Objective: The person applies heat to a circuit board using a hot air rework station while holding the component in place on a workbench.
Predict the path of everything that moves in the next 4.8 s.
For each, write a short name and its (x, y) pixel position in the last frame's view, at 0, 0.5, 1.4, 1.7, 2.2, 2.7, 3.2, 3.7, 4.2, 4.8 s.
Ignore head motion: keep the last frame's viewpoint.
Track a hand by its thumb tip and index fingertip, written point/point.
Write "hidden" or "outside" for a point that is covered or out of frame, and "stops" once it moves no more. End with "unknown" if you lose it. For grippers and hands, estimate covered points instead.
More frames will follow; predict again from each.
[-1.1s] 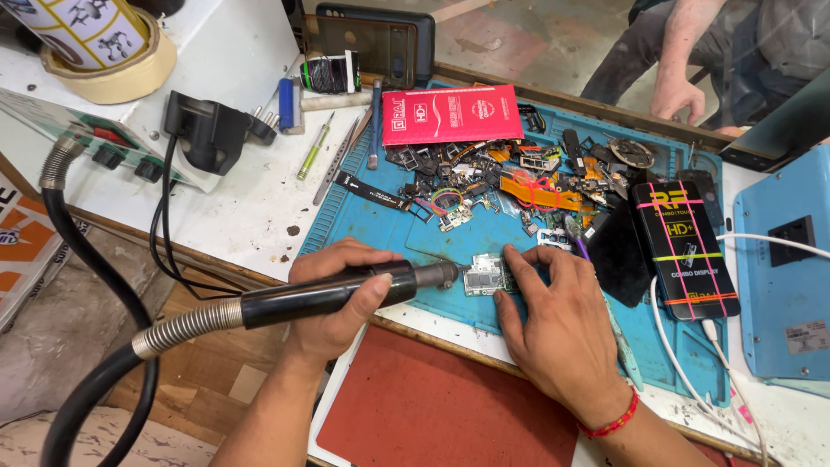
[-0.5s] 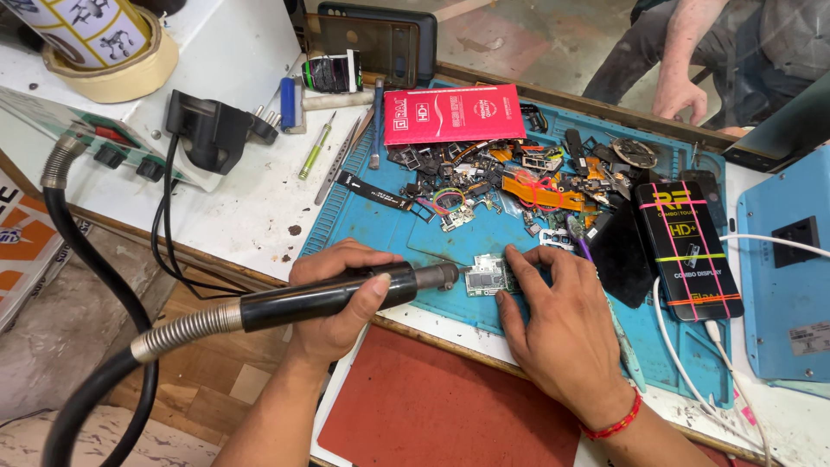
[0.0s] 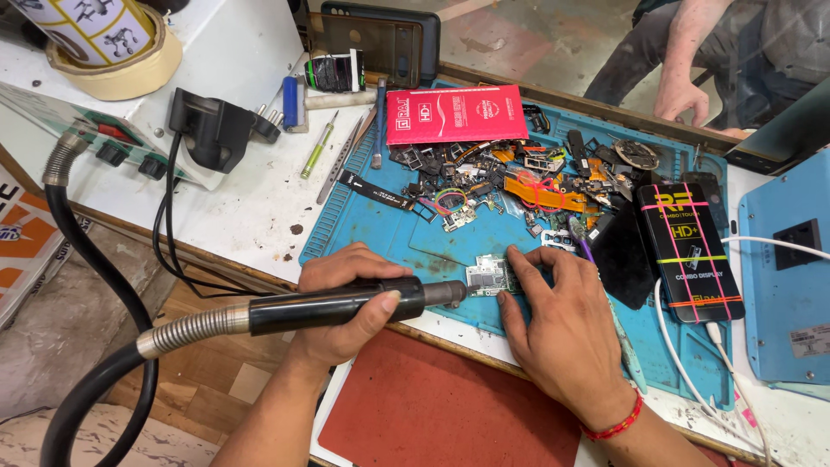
black hot air gun with hose: (342, 305) (338, 300) (352, 302) (354, 290) (352, 298) (356, 299) (355, 298) (352, 306) (353, 306) (342, 289)
left hand: (398, 297)/(400, 276) (397, 291)/(398, 268) (401, 294)/(404, 269) (406, 275)/(404, 251) (403, 286)/(403, 264) (405, 292)/(407, 266) (405, 288)/(405, 264) (406, 291)/(405, 266) (405, 287)/(403, 265) (395, 272)/(393, 254)

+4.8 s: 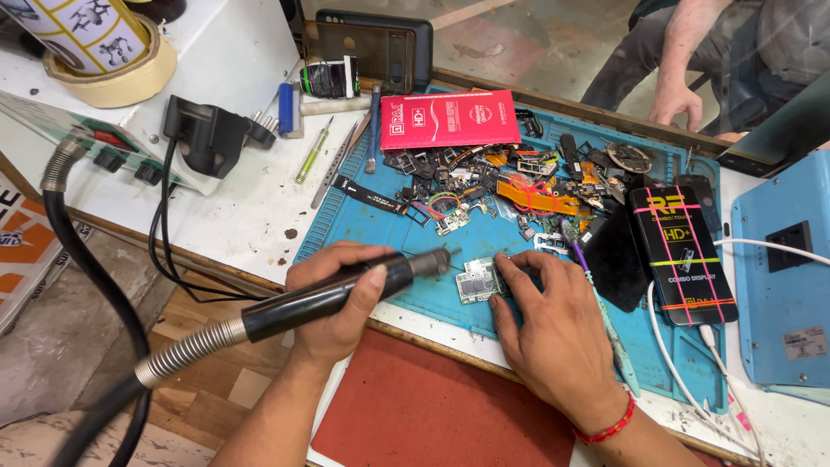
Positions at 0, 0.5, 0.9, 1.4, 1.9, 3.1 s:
black hot air gun with hose: (335, 294) (335, 298) (334, 305) (340, 296) (339, 299) (347, 308)
left hand: (388, 277)/(386, 259) (388, 287)/(390, 266) (387, 292)/(390, 269) (390, 289)/(395, 266) (392, 292)/(392, 268) (400, 304)/(403, 273)

